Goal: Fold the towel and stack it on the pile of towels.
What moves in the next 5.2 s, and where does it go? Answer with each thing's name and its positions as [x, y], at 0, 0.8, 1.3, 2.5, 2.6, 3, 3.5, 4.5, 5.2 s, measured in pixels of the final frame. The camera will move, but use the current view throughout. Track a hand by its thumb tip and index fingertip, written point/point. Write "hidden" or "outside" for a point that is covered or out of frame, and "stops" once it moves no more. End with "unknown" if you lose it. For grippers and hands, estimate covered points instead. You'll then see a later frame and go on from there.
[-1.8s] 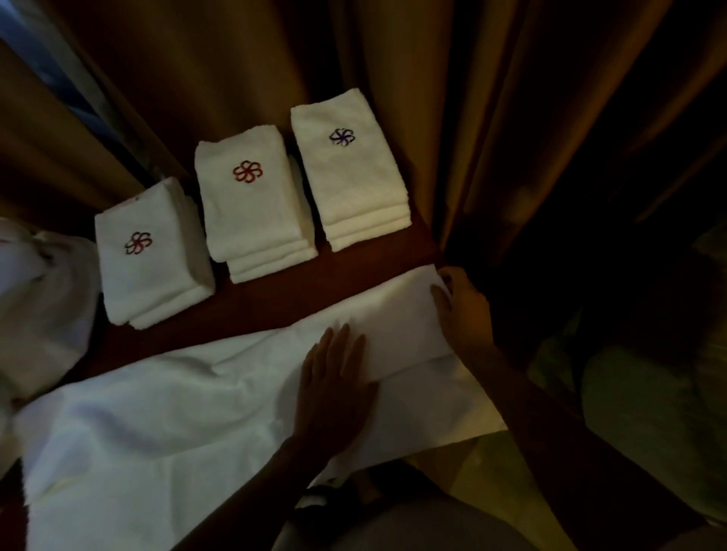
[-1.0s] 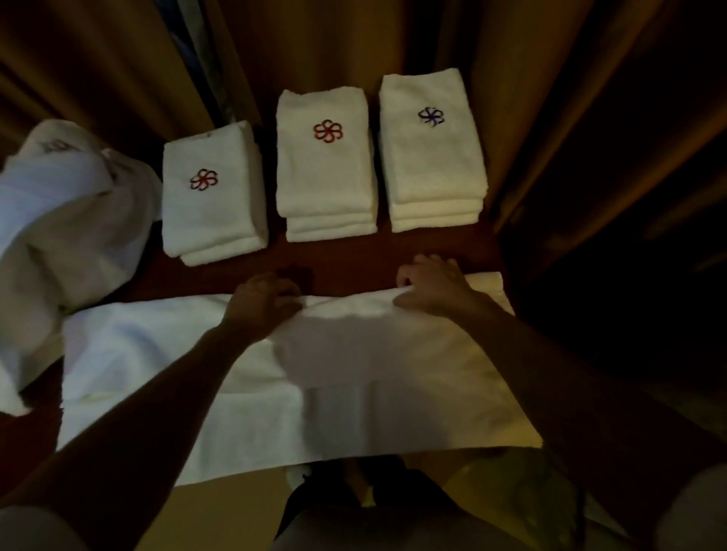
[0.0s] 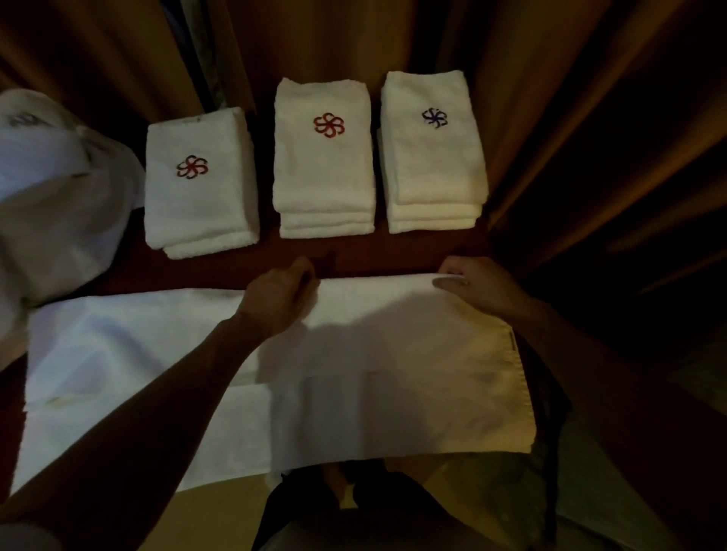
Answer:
white hand towel: [282, 377] [284, 363] [301, 383] [301, 383] [299, 385] [304, 375] [302, 378] [288, 376] [303, 379]
left hand: [317, 278]/[305, 278] [339, 293]/[324, 267] [367, 425]/[363, 377] [214, 320]/[195, 301] [235, 316]/[212, 303] [224, 282]/[214, 291] [321, 305]/[314, 278] [384, 362]/[373, 312] [379, 343]/[362, 306]
right hand: [434, 278]/[439, 282] [500, 284]/[501, 280] [401, 341]/[403, 309] [364, 294]/[374, 281] [367, 297]/[378, 286] [384, 278]/[389, 277] [416, 272]/[424, 276] [482, 306]/[505, 286] [376, 316]/[378, 293]

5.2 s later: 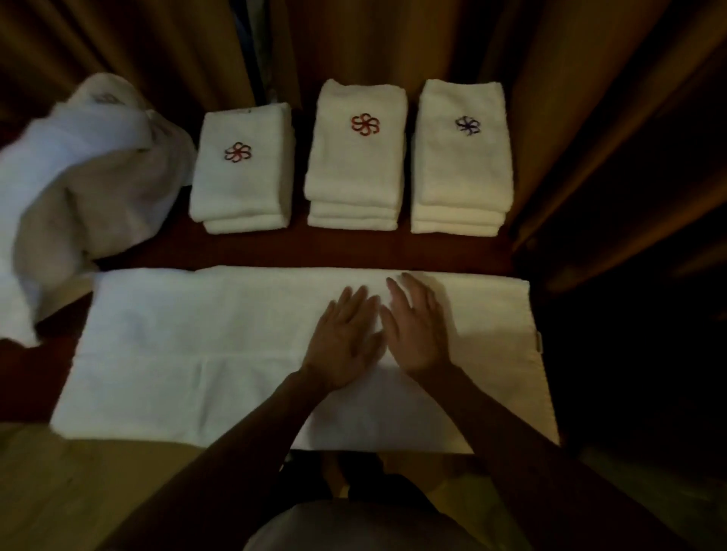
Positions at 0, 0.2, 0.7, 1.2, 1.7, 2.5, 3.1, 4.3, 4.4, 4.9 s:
white hand towel: [309, 357] [326, 358] [317, 358] [300, 352] [288, 331] [295, 328] [307, 332] stops
left hand: [385, 333]/[374, 297] [316, 329]/[301, 292] [269, 313]/[267, 280] [149, 299]/[144, 269] [156, 287]/[141, 260] [256, 343]/[256, 306] [251, 350]/[245, 323] [230, 344]/[221, 312] [214, 343]/[202, 316] [147, 378]/[143, 331]
right hand: [386, 307]/[391, 287] [373, 321]/[384, 294] [298, 310]/[310, 283] [298, 312]/[321, 287] [293, 301]/[317, 273] [514, 336]/[506, 315] [523, 327]/[516, 316] [313, 331]/[313, 308] [315, 344]/[319, 326] [349, 346]/[340, 327]

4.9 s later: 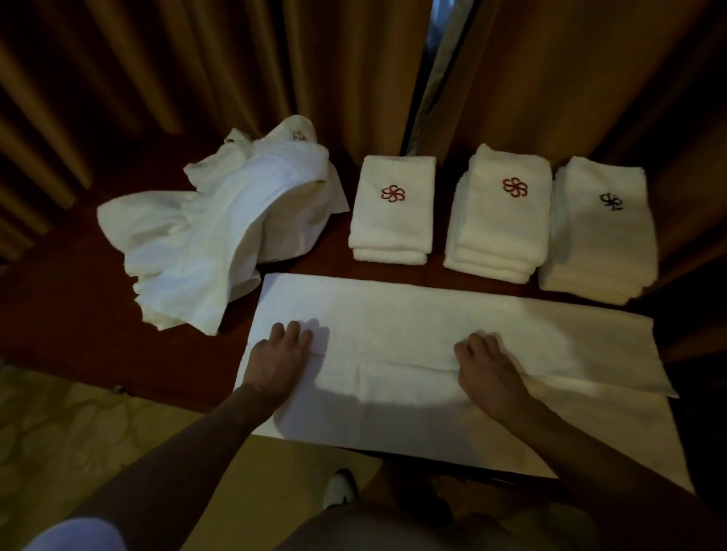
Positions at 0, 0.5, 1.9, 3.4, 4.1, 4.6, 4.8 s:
white hand towel: [445, 371] [442, 374] [459, 371] [463, 379] [457, 361] stops
left hand: [288, 382]/[298, 339] [304, 358]/[299, 339] [452, 396]/[467, 358] [559, 473]/[553, 459] [541, 375]/[527, 372] [508, 366]/[491, 359] [482, 392]/[465, 376]
right hand: [479, 388]/[473, 368] [468, 378]/[461, 363] [667, 387]/[659, 390] [646, 448]/[639, 439] [640, 388]/[640, 379] [519, 389]/[507, 355] [499, 370]/[500, 359]

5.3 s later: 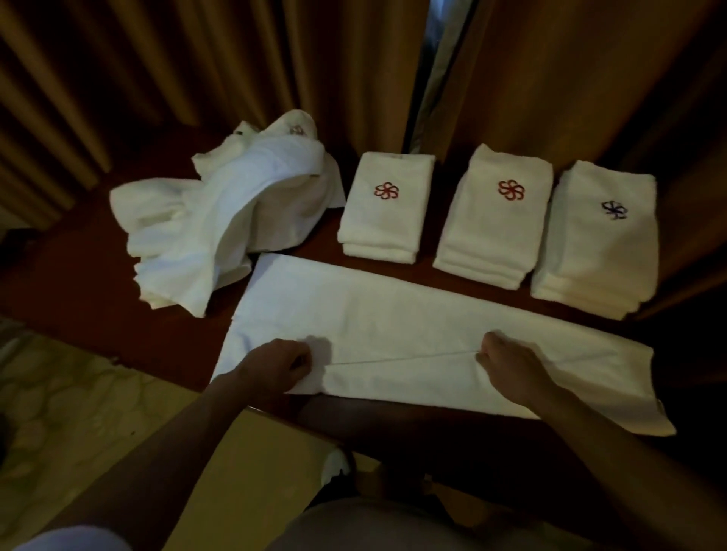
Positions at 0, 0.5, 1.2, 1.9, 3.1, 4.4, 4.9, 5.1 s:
white hand towel: [432, 347] [431, 346] [427, 333] [416, 333] [430, 340] [432, 331] stops
left hand: [311, 365]/[306, 365] [254, 336]/[263, 329] [282, 275]/[283, 274] [523, 362]/[508, 341] [513, 341]/[499, 334] [553, 336]/[540, 331] [534, 337]/[511, 327] [526, 327]/[505, 325]
right hand: [477, 350]/[486, 354] [476, 351]/[486, 356] [490, 336]/[499, 341] [588, 381]/[584, 361] [588, 365]/[601, 362] [620, 366]/[635, 369] [584, 353]/[582, 348] [587, 356]/[582, 345]

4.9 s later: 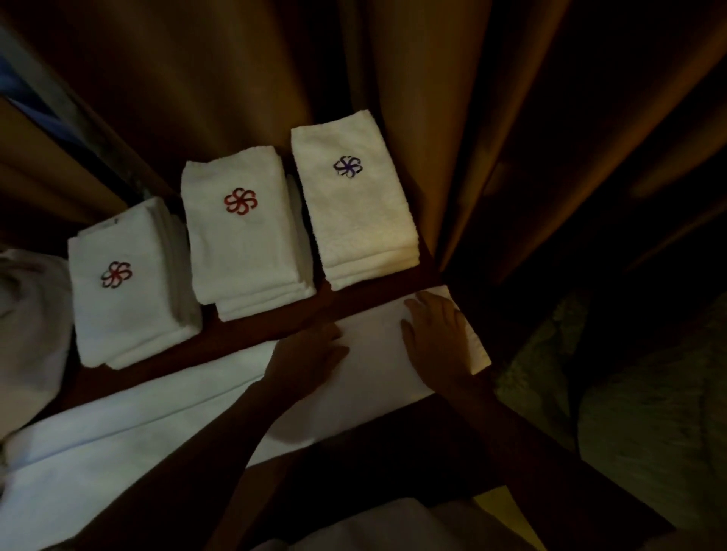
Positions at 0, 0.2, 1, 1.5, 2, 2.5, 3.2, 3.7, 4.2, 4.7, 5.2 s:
white hand towel: [252, 407] [256, 405] [247, 408] [244, 409] [236, 409] [242, 408] [274, 420] [261, 431] [231, 445] [231, 441] [237, 438]
left hand: [350, 344]/[339, 332] [341, 336]/[330, 338] [304, 347]/[294, 346] [267, 358]/[260, 356] [247, 367]/[244, 361] [233, 381]/[221, 367] [192, 425]/[182, 430] [155, 447]/[143, 446] [64, 472]/[56, 487] [50, 473]/[48, 476] [171, 455]/[166, 416]
right hand: [406, 322]/[409, 310] [409, 324]/[407, 309] [353, 342]/[358, 331] [353, 326]/[362, 317] [317, 331]/[323, 326] [320, 334]/[328, 332] [255, 377]/[265, 371] [197, 418]/[206, 403] [190, 415]/[204, 406] [195, 407]/[209, 401] [192, 408]/[211, 394]

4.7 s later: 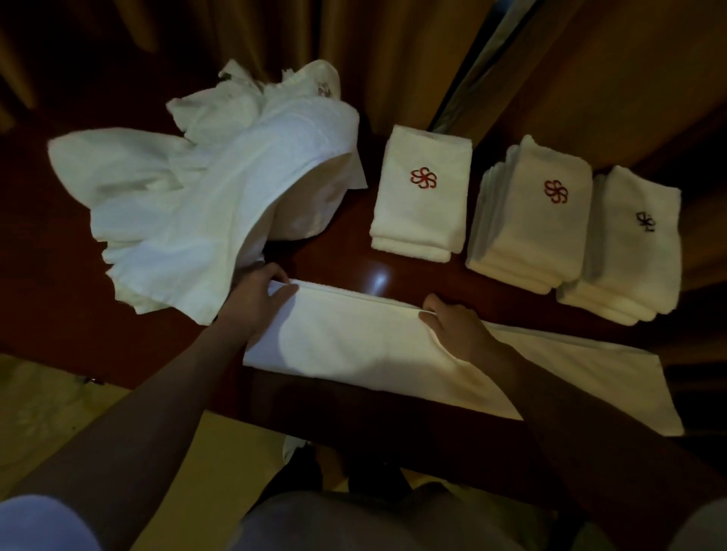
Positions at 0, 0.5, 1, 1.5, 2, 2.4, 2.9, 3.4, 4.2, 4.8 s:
white hand towel: [445, 357] [455, 357] [459, 363] [473, 366] [483, 375] [501, 379] [481, 373] [460, 369] stops
left hand: [293, 285]/[286, 286] [415, 337]/[398, 303] [403, 344]/[391, 308] [530, 378]/[514, 341] [540, 392]/[520, 349] [586, 415]/[576, 368] [567, 402]/[556, 362] [521, 374]/[513, 343] [437, 370]/[439, 339] [363, 347]/[358, 306]
right hand: [420, 312]/[427, 314] [418, 311]/[428, 309] [513, 340]/[524, 340] [559, 351]/[562, 355] [610, 358]/[616, 367] [622, 351]/[628, 355] [601, 390]/[591, 370] [538, 379]/[539, 355] [464, 367]/[474, 340] [487, 381]/[495, 352]

